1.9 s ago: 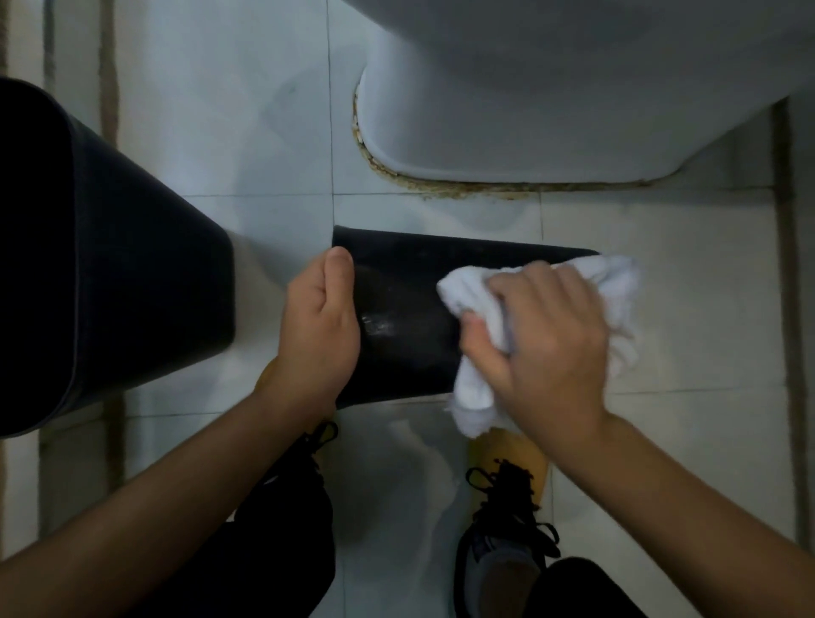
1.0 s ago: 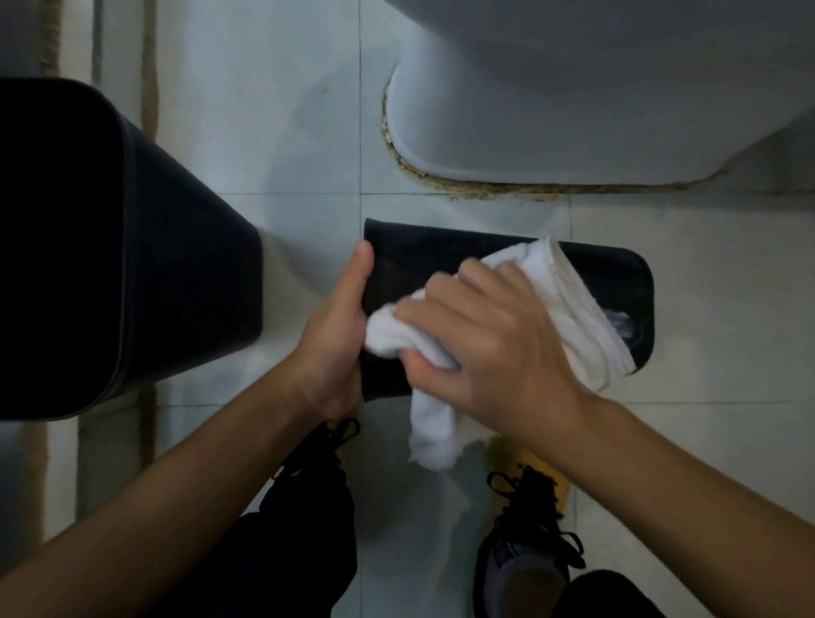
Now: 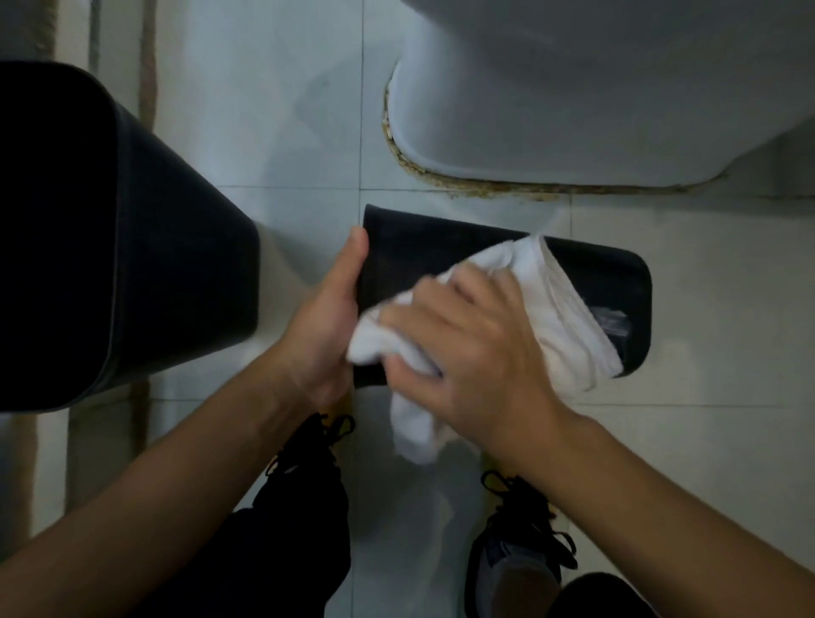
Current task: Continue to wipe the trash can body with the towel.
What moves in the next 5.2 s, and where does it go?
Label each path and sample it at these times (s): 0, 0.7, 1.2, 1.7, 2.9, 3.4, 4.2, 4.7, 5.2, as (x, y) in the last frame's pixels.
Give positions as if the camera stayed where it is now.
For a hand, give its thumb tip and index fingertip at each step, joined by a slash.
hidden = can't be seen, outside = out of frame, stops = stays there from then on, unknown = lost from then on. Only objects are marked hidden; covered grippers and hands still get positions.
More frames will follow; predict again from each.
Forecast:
small black trash can: (499, 301) (499, 314) (499, 317) (489, 305) (485, 310) (485, 312) (475, 315) (493, 314) (491, 312)
white towel with red tag: (484, 338) (577, 335) (558, 334) (559, 317) (525, 321) (536, 322) (528, 310) (493, 292) (460, 301)
left hand: (363, 231)/(429, 262) (376, 224)/(419, 250) (376, 229)/(418, 259) (375, 224)/(411, 252) (368, 238)/(399, 270) (367, 232)/(405, 278) (365, 238)/(409, 277) (367, 242)/(415, 287) (366, 244)/(413, 292)
right hand: (391, 337)/(389, 313) (558, 297)/(575, 272) (511, 314)/(532, 288) (558, 260)/(581, 254) (459, 231)/(485, 235) (540, 233)/(563, 240) (512, 314)/(550, 201) (470, 232)/(532, 203) (452, 360)/(428, 241)

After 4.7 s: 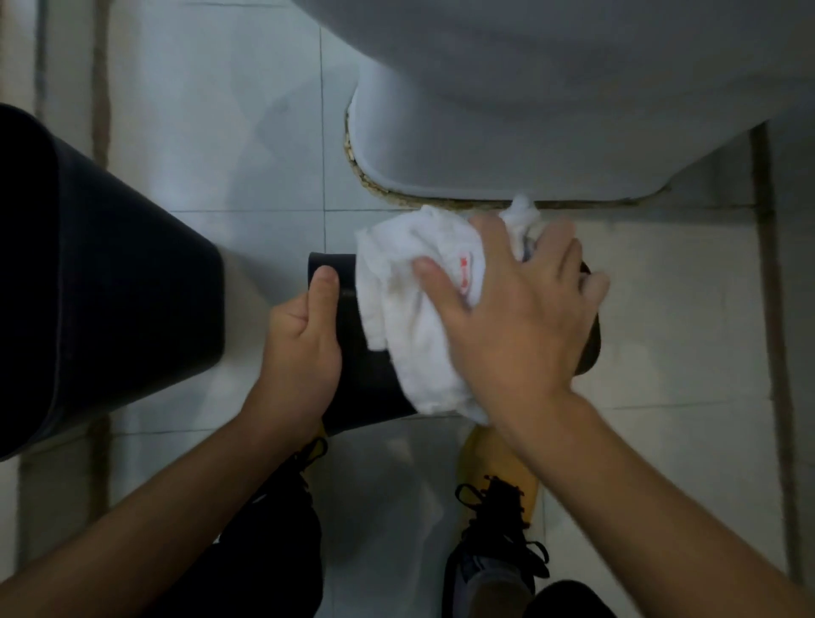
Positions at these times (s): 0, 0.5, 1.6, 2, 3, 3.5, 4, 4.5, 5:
white towel with red tag: (452, 312) (420, 323) (433, 343) (511, 334) (469, 329) (465, 298) (537, 323) (413, 355) (498, 315)
left hand: (326, 269)/(376, 310) (324, 271)/(375, 315) (327, 272)/(358, 325) (325, 263)/(355, 320) (332, 266)/(366, 323) (319, 256)/(351, 324) (319, 238)/(351, 295) (324, 257)/(348, 327) (325, 242)/(350, 315)
right hand: (425, 257)/(485, 225) (414, 381)/(386, 266) (401, 356)/(416, 287) (472, 333)/(519, 285) (417, 345)/(462, 278) (424, 232)/(445, 226) (511, 310)/(542, 278) (364, 395)/(394, 351) (460, 252)/(484, 242)

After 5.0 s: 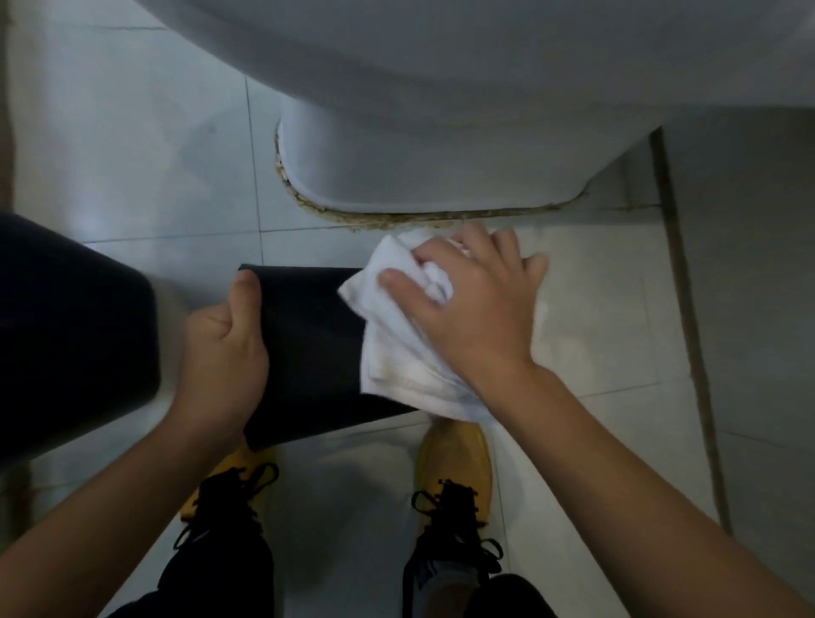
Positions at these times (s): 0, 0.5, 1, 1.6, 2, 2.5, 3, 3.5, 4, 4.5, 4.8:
small black trash can: (379, 350) (388, 341) (394, 346) (397, 390) (405, 395) (395, 420) (385, 362) (391, 350) (391, 360) (380, 374) (390, 377)
white towel with red tag: (427, 325) (461, 334) (393, 345) (476, 368) (366, 384) (469, 394) (434, 368) (418, 294) (495, 344) (477, 351) (359, 333)
left hand: (246, 267)/(281, 338) (261, 249)/(299, 305) (265, 258)/(294, 330) (267, 348)/(285, 427) (274, 374)/(313, 415) (305, 366)/(323, 377) (279, 330)/(313, 348) (289, 346)/(324, 348) (298, 276)/(322, 276) (283, 441)/(288, 412) (278, 430)/(292, 422)
right hand: (382, 268)/(410, 256) (463, 404)/(447, 287) (351, 424)/(381, 314) (448, 346)/(483, 320) (336, 396)/(356, 354) (458, 395)/(471, 368) (417, 374)/(439, 348) (393, 277)/(416, 252) (499, 300)/(509, 306) (456, 319)/(471, 307) (291, 303)/(318, 291)

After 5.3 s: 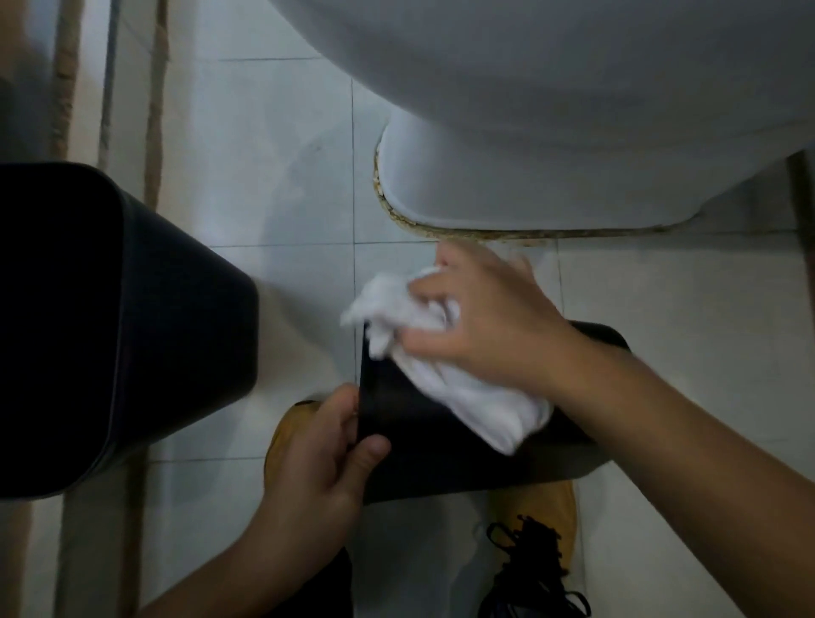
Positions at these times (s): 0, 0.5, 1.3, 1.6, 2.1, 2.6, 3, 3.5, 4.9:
small black trash can: (490, 408) (496, 390) (492, 403) (493, 395) (497, 395) (512, 401) (511, 401) (510, 403) (495, 337)
white towel with red tag: (446, 354) (446, 446) (454, 369) (384, 422) (513, 441) (396, 374) (470, 330) (447, 343) (428, 416)
left hand: (382, 440)/(386, 411) (381, 435)/(385, 421) (395, 440)/(403, 409) (318, 439)/(322, 507) (398, 454)/(406, 431) (402, 443)/(403, 440) (403, 439)/(410, 414) (409, 421)/(406, 408) (395, 361)/(413, 359)
right hand: (388, 340)/(412, 327) (451, 510)/(456, 471) (397, 325)/(432, 328) (375, 467)/(402, 437) (477, 458)/(474, 437) (382, 408)/(403, 383) (439, 277)/(458, 273) (402, 322)/(419, 257) (434, 481)/(414, 406)

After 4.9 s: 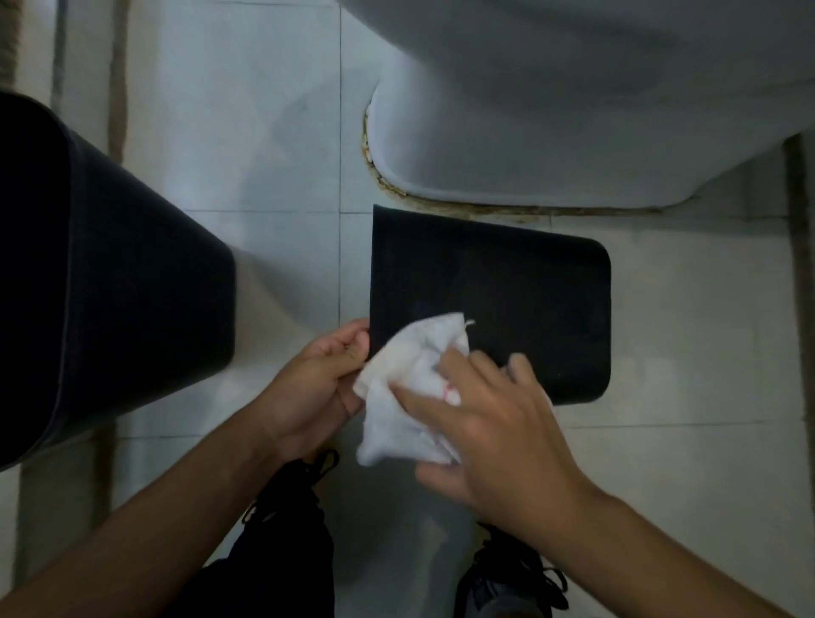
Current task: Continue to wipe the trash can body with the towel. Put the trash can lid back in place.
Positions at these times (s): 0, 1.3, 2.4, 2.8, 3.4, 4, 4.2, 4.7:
small black trash can: (486, 312) (467, 312) (474, 319) (478, 327) (453, 337) (469, 342) (500, 338) (666, 313)
white towel with red tag: (414, 392) (588, 389) (514, 426) (585, 449) (488, 451) outside outside outside
left hand: (381, 335)/(400, 334) (376, 330)/(412, 338) (368, 287)/(397, 300) (336, 254)/(366, 268) (361, 272)/(367, 284) (466, 294)/(486, 297) (606, 290)/(605, 303) outside
right hand: (419, 459)/(400, 383) (574, 410)/(586, 371) (524, 467)/(515, 389) (573, 459)/(583, 390) (496, 490)/(486, 423) outside outside unknown

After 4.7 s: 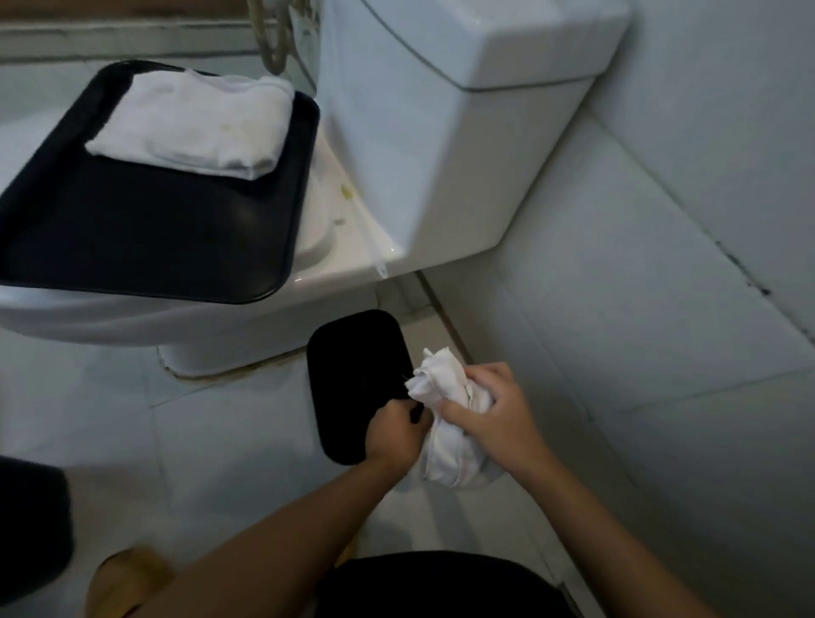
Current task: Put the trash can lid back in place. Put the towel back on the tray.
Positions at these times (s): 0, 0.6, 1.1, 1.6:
small black trash can: (362, 385) (424, 381) (422, 403) (422, 403)
white towel with red tag: (451, 414) (433, 384) (295, 393) (59, 133)
left hand: (426, 407)/(425, 430) (402, 371)/(434, 389) (296, 402)/(289, 351) outside
right hand: (438, 408)/(446, 378) (414, 370)/(430, 347) (341, 372)/(328, 380) (119, 123)/(192, 129)

